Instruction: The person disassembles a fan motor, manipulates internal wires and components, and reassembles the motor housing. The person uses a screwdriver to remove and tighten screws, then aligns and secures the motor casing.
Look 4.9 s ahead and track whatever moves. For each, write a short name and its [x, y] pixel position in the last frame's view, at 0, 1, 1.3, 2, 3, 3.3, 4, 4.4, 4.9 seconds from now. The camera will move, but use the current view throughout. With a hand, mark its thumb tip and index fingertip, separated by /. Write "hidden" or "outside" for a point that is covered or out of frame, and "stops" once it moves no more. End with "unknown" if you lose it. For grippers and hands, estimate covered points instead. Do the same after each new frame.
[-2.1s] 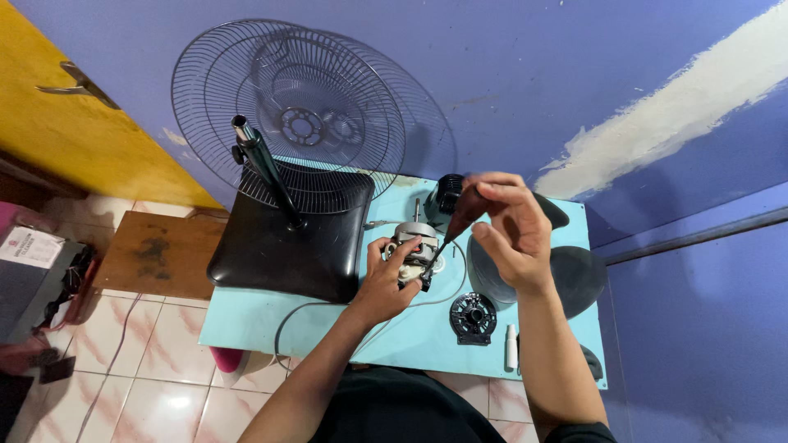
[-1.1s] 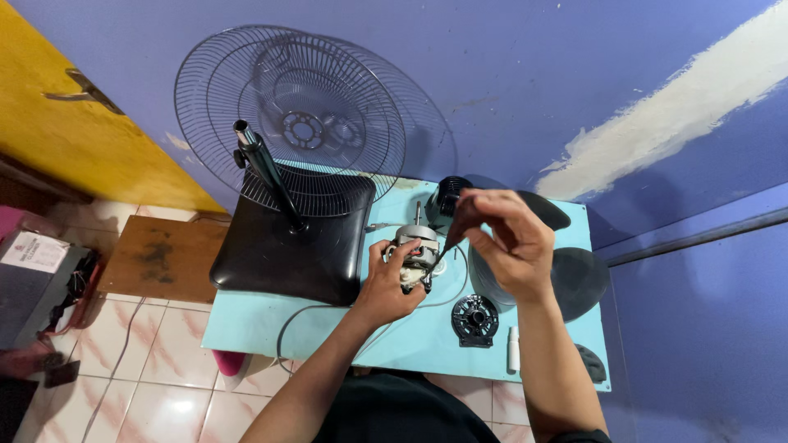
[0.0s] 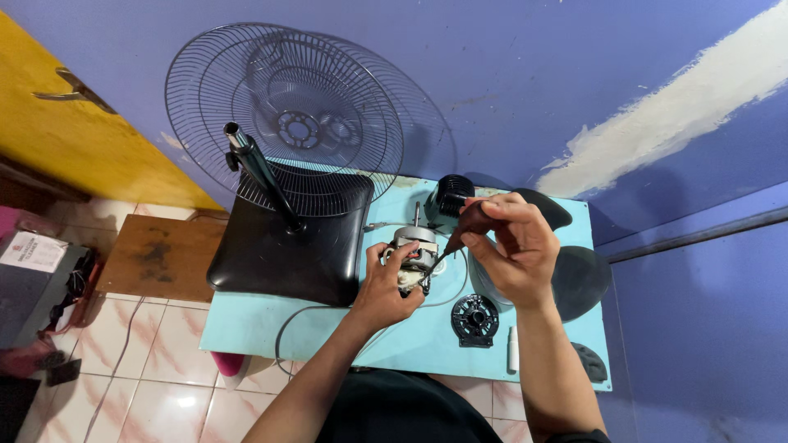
screwdriver with dark red handle: [461, 233] [545, 279] [479, 274] [438, 270] [429, 278] stops
metal fan motor: [415, 252] [419, 235] [423, 226] [420, 228] [421, 214] [416, 227] [412, 246] [411, 251] [402, 262]
black fan neck housing with cord: hidden [402, 297] [404, 291] [404, 291] [403, 300] [405, 312] [417, 333] [437, 339] [447, 333]
left hand: [415, 291]/[414, 243] [422, 265]/[419, 218] [426, 257]/[423, 210] [425, 258]/[394, 206] [406, 249]/[395, 218] [389, 231]/[384, 227] [378, 249]/[387, 229] [382, 253]/[389, 247] [388, 267]/[379, 283]
right hand: [467, 238]/[485, 209] [558, 297]/[569, 292] [470, 290]/[485, 294] [427, 291]/[426, 276] [396, 276]/[416, 262] [397, 291]/[415, 272] [416, 281]/[415, 285] [430, 283]/[425, 288] [427, 287]/[427, 276]

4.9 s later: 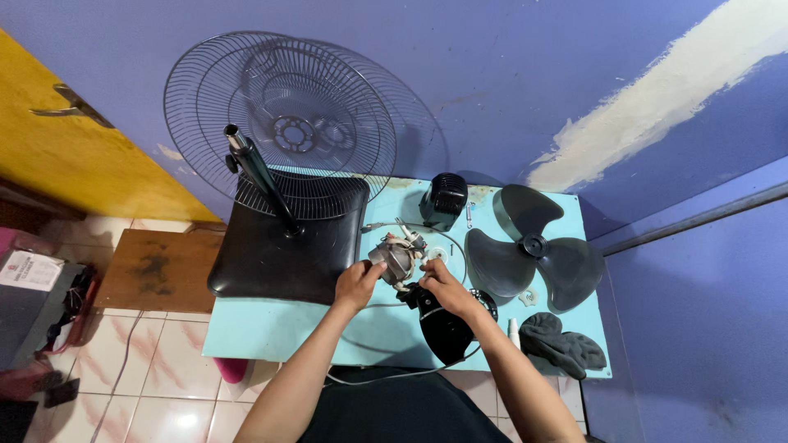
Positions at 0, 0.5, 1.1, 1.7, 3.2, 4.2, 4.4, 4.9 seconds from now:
metal fan motor: [396, 258] [396, 271] [397, 278] [385, 285] [400, 288] [403, 294] [398, 289] [389, 276]
black fan neck housing with cord: [443, 326] [434, 331] [427, 331] [436, 326] [446, 324] [446, 327] [462, 314] [461, 301]
left hand: [383, 264]/[375, 280] [378, 279]/[374, 285] [377, 287]/[375, 292] [365, 294]/[367, 306] [409, 290]/[413, 278] [406, 288]/[409, 283] [399, 285]/[403, 276] [391, 287]/[391, 255]
right hand: [422, 282]/[421, 272] [425, 276]/[415, 274] [406, 281]/[399, 275] [408, 282]/[403, 278] [418, 290]/[415, 286] [418, 290]/[415, 286] [412, 287]/[413, 280] [402, 275]/[401, 260]

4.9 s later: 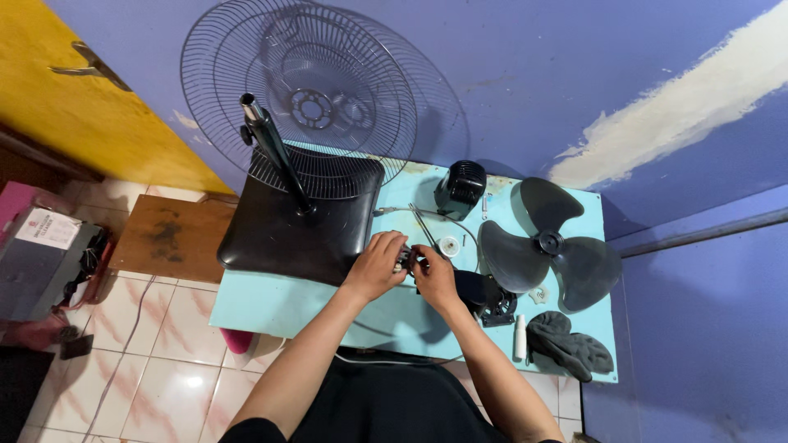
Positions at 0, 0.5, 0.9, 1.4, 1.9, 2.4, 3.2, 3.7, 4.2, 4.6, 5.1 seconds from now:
metal fan motor: [401, 260] [394, 256] [394, 255] [391, 252] [391, 252] [390, 251] [382, 249] stops
left hand: [403, 271]/[406, 239] [378, 255]/[378, 251] [379, 249]/[379, 249] [374, 243]/[374, 246] [397, 264]/[394, 231] [397, 268]/[393, 232] [392, 261]/[363, 241] [367, 242]/[366, 243] stops
right hand: [414, 260]/[415, 245] [417, 253]/[415, 247] [415, 254]/[413, 246] [411, 258]/[412, 245] [409, 250]/[408, 247] [406, 244]/[406, 245] [402, 253]/[402, 239] stops

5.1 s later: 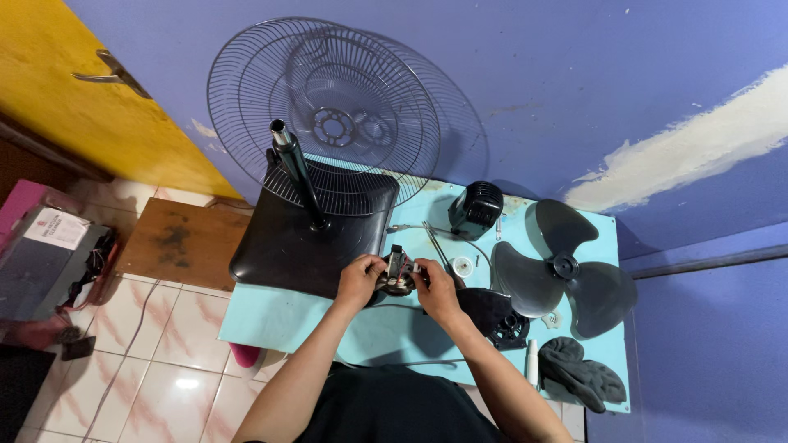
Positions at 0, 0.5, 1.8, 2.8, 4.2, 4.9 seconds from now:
black fan neck housing with cord: [480, 310] [480, 314] [479, 314] [482, 301] [476, 325] [476, 330]
right hand: [413, 275]/[417, 261] [412, 276]/[413, 261] [408, 278]/[409, 262] [416, 266]/[417, 265] [414, 278]/[411, 287] [414, 287]/[415, 282]

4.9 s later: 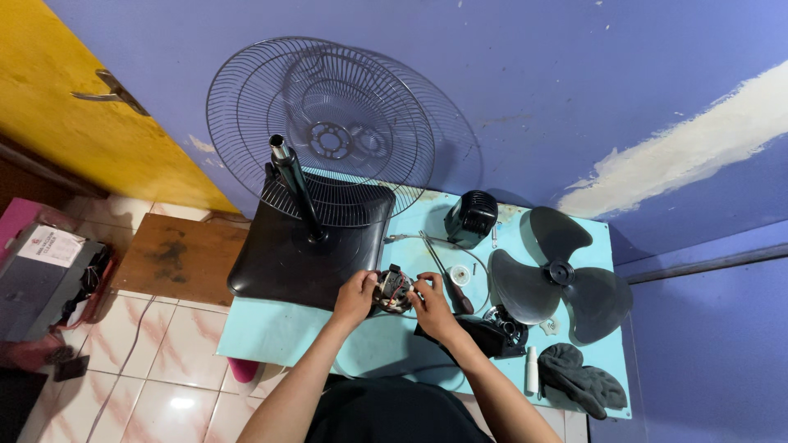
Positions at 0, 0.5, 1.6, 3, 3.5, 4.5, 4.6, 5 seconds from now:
left hand: [374, 276]/[375, 277] [378, 276]/[379, 275] [380, 275]/[380, 271] [381, 271]/[382, 272] [384, 273]/[384, 271] [381, 269]/[383, 270] [381, 270]/[382, 271] [400, 284]/[398, 261]

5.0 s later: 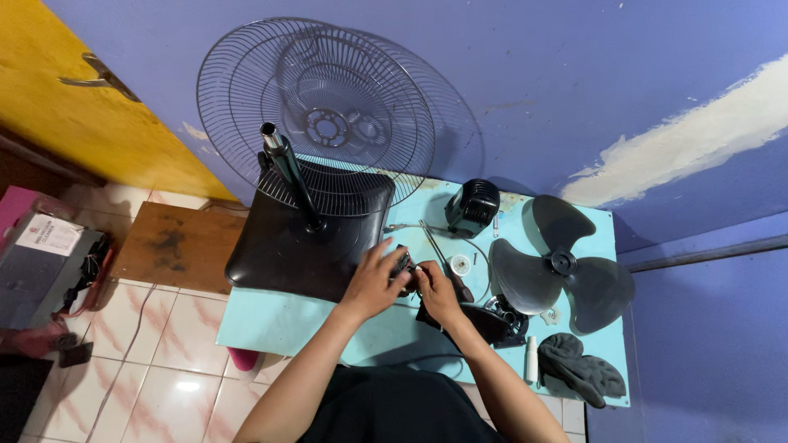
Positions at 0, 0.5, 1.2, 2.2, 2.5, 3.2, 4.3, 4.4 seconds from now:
left hand: [402, 275]/[400, 251] [414, 273]/[420, 263] [410, 266]/[416, 258] [410, 268]/[412, 260] [411, 263]/[412, 258] [408, 261]/[408, 254] [414, 286]/[412, 275] [413, 286]/[412, 277]
right hand: [417, 272]/[417, 270] [425, 295]/[425, 290] [399, 299]/[405, 302] [418, 272]/[423, 264] [416, 267]/[418, 262] [415, 269]/[415, 266] [463, 262]/[461, 258] [461, 257]/[460, 251]

